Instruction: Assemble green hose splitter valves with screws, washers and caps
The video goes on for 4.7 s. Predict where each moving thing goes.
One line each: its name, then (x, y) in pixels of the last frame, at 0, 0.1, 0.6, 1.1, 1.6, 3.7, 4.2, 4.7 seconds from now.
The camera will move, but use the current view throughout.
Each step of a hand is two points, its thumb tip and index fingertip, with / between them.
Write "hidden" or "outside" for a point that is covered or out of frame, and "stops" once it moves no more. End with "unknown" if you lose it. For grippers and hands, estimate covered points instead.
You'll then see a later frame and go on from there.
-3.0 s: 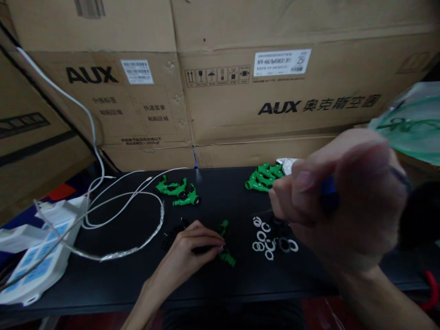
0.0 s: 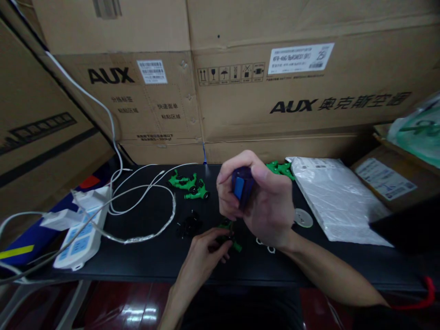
blue-handled screwdriver: (241, 186) (237, 184) (237, 187) (235, 195) (237, 187) (249, 190) (244, 195) (245, 196)
right hand: (246, 164)/(226, 182) (242, 169)/(230, 179) (225, 186)/(228, 180) (228, 190)/(235, 181) (228, 194)/(238, 177) (245, 171)/(241, 190) (251, 163)/(240, 183) (256, 158)/(240, 193)

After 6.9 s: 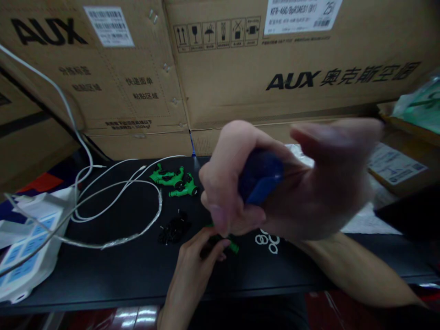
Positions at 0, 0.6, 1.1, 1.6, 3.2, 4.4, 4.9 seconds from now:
green Y-shaped hose splitter: (226, 241) (226, 241) (226, 240) (226, 240) (225, 241) (220, 234) (220, 235)

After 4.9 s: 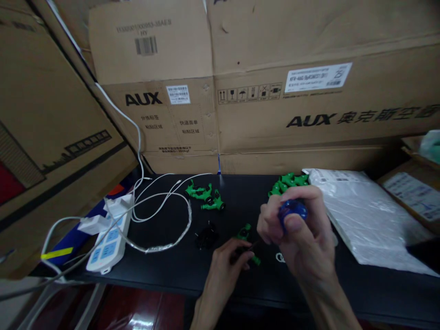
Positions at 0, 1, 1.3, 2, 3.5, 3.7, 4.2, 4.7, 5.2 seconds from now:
blue-handled screwdriver: (290, 214) (292, 224) (286, 228) (269, 234) (264, 203) (259, 221) (284, 214) (274, 235) (259, 210)
right hand: (294, 217)/(290, 205) (280, 220)/(299, 212) (297, 225)/(270, 213) (271, 223)/(263, 221) (232, 205)/(234, 213) (248, 237)/(248, 249) (263, 190)/(259, 205) (276, 245)/(275, 274) (259, 197)/(250, 210)

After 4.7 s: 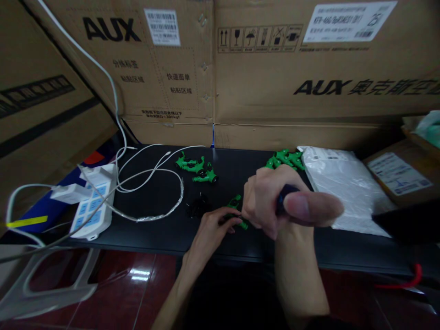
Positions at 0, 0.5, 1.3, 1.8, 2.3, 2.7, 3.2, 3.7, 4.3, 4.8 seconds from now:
blue-handled screwdriver: (285, 199) (262, 173) (274, 176) (284, 176) (273, 182) (289, 182) (282, 175) (332, 201) (276, 187) (261, 189)
left hand: (240, 218)/(241, 216) (239, 220)/(241, 217) (241, 220)/(241, 215) (241, 220)/(241, 216) (238, 220)/(241, 218) (241, 221)/(242, 216) (241, 221)/(241, 215) (241, 221)/(241, 215) (243, 207)/(239, 194) (238, 201)/(236, 200)
right hand: (293, 209)/(277, 239) (268, 157)/(254, 173) (272, 160)/(266, 175) (273, 151)/(262, 176) (258, 185)/(250, 204) (301, 160)/(272, 172) (297, 170)/(284, 196) (358, 171)/(313, 197) (253, 196)/(248, 191) (244, 200)/(242, 197)

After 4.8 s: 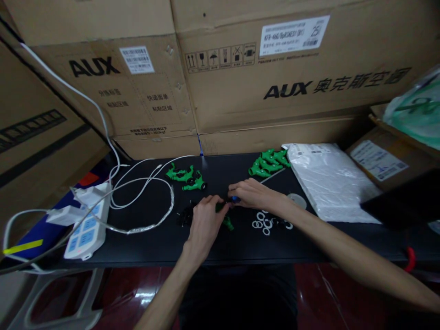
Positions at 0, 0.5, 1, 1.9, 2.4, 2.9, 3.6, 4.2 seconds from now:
blue-handled screwdriver: (249, 191) (248, 192) (254, 193) (332, 201) (332, 208) stops
green Y-shaped hose splitter: (224, 211) (225, 210) (225, 208) (223, 214) (223, 214) (229, 202) (261, 179) (258, 178)
left hand: (226, 205)/(223, 205) (228, 204)/(224, 206) (226, 206)/(228, 200) (246, 248)/(248, 246) (238, 246)/(239, 262) (227, 226)/(232, 237) (257, 205)/(255, 203) (240, 173)/(237, 173)
right hand: (233, 204)/(231, 200) (235, 202)/(230, 200) (238, 204)/(234, 198) (324, 218)/(325, 227) (262, 216)/(255, 210) (228, 212)/(224, 196) (258, 169)/(253, 167) (251, 175)/(246, 169)

